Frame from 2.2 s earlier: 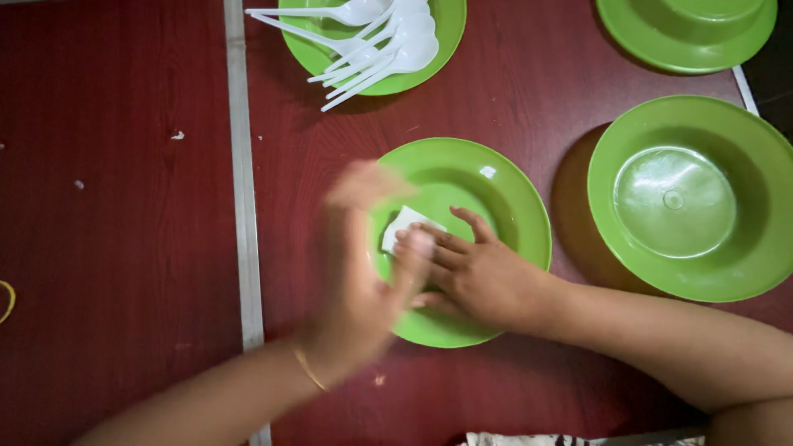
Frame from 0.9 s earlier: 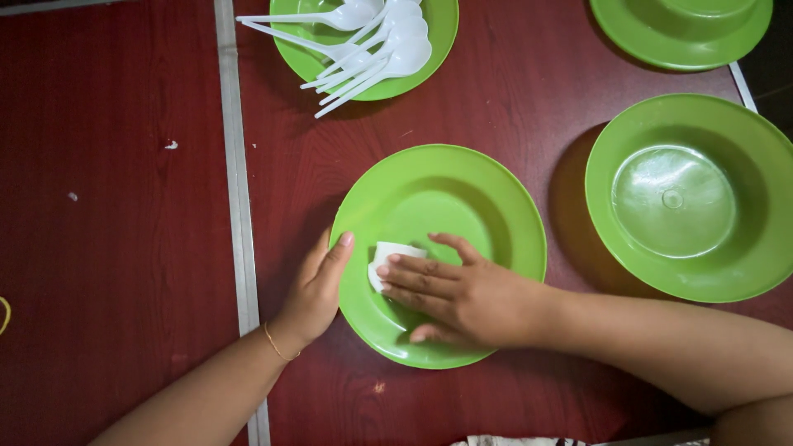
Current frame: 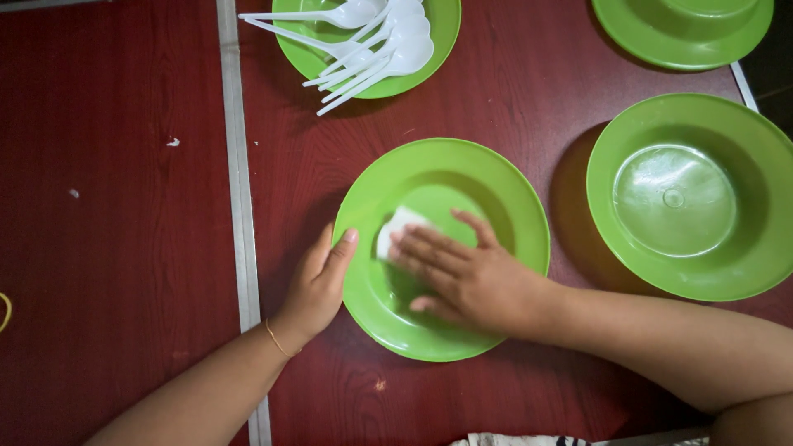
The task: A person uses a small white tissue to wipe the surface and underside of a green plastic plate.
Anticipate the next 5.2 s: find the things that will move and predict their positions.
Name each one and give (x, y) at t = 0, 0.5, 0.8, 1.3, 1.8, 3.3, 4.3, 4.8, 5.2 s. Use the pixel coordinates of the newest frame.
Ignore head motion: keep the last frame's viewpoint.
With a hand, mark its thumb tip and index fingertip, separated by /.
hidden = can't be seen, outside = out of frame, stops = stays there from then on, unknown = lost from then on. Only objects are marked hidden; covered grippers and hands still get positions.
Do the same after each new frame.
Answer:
small white folded tissue: (404, 234) (397, 261) (427, 200) (402, 260) (401, 256) (399, 243) (419, 213) (432, 207) (403, 242)
right hand: (417, 306)/(395, 250) (415, 333)/(386, 281) (423, 276)/(415, 214) (417, 321)/(392, 281) (417, 319)/(396, 277) (417, 308)/(388, 265) (419, 289)/(405, 226) (422, 278)/(415, 214) (417, 311)/(392, 258)

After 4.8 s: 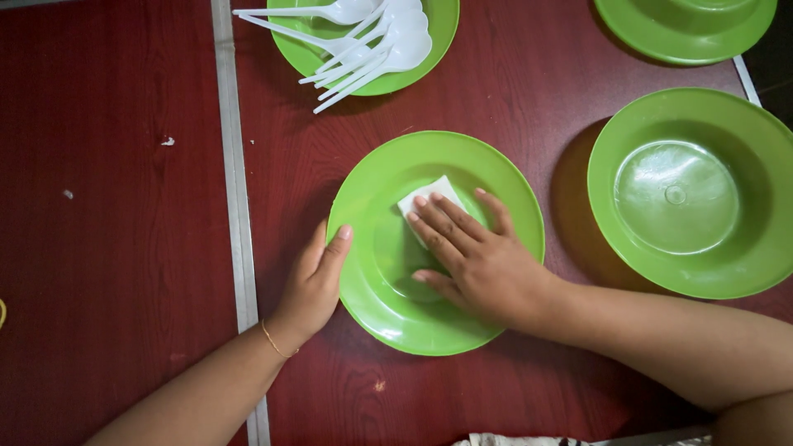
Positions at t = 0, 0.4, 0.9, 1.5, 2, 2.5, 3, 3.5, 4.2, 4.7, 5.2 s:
small white folded tissue: (430, 206) (401, 241) (399, 248) (399, 248) (398, 247) (398, 250) (399, 248) (397, 243) (430, 205) (425, 212) (413, 216)
right hand: (420, 277)/(413, 213) (416, 310)/(390, 257) (418, 312)/(385, 268) (418, 307)/(387, 266) (419, 306)/(386, 264) (418, 307)/(386, 269) (420, 305)/(387, 267) (416, 304)/(387, 259) (422, 274)/(412, 215) (420, 279)/(407, 224) (413, 292)/(395, 229)

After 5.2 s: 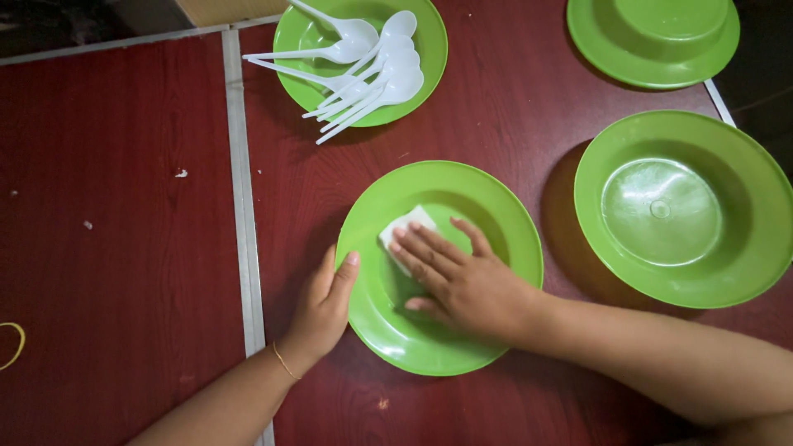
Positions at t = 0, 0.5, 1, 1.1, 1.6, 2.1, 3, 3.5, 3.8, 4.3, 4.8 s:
small white folded tissue: (409, 234) (413, 307) (430, 331) (416, 327) (447, 316) (477, 287) (432, 227) (440, 227) (420, 249) (451, 234) (409, 284)
right hand: (411, 307)/(392, 247) (419, 396)/(398, 320) (427, 381)/(413, 327) (422, 393)/(404, 327) (432, 358)/(431, 324) (441, 321)/(463, 312) (418, 301)/(416, 232) (428, 299)/(424, 231) (425, 330)/(407, 259) (434, 301)/(437, 232) (429, 363)/(398, 305)

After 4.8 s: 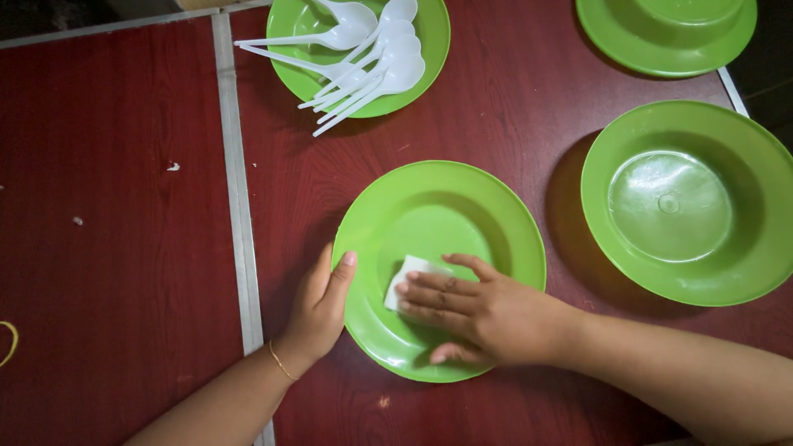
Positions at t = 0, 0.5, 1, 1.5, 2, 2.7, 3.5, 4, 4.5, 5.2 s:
small white folded tissue: (413, 282) (436, 336) (485, 286) (463, 226) (406, 287) (431, 234) (414, 261) (410, 294) (433, 233) (428, 238)
right hand: (433, 364)/(401, 304) (438, 388)/(438, 342) (435, 329)/(476, 280) (436, 299)/(452, 223) (432, 373)/(396, 305) (426, 324)/(418, 243) (427, 345)/(399, 280) (431, 365)/(399, 315) (429, 311)/(418, 242) (430, 314)/(413, 253)

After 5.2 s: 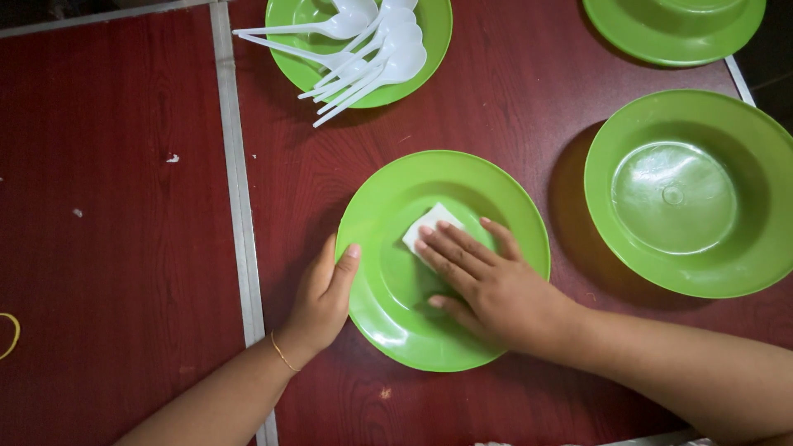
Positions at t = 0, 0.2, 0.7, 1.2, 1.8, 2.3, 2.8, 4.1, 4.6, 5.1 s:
small white folded tissue: (432, 232) (428, 235) (431, 234) (412, 285) (435, 316) (409, 310) (416, 320) (455, 311) (503, 214) (480, 189)
left hand: (352, 248)/(369, 238) (352, 248)/(370, 238) (352, 247)/(371, 240) (352, 248)/(370, 241) (345, 244)/(367, 224) (345, 242)/(364, 225) (344, 243)/(364, 228) (343, 243)/(362, 226) (346, 244)/(362, 222) (353, 249)/(374, 230)
right hand: (433, 308)/(417, 247) (432, 313)/(415, 249) (433, 311)/(417, 247) (437, 363)/(401, 306) (443, 370)/(426, 332) (442, 399)/(403, 334) (442, 388)/(413, 340) (439, 350)/(474, 348) (468, 255)/(493, 224) (452, 255)/(467, 189)

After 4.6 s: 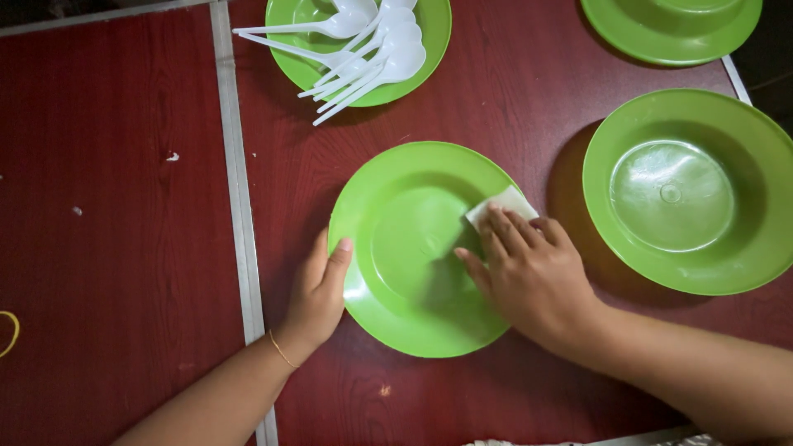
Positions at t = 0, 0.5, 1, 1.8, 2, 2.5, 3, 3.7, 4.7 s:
small white folded tissue: (501, 212) (478, 187) (449, 175) (417, 178) (381, 217) (407, 182) (389, 196) (372, 229) (372, 230)
left hand: (345, 242)/(360, 221) (352, 246)/(372, 228) stops
right hand: (466, 252)/(491, 222) (450, 253)/(465, 187) (417, 248)/(431, 175) (401, 256)/(399, 181) (393, 302)/(368, 227) (396, 267)/(386, 190) (394, 284)/(375, 207) (400, 313)/(364, 245) (399, 316)/(365, 243)

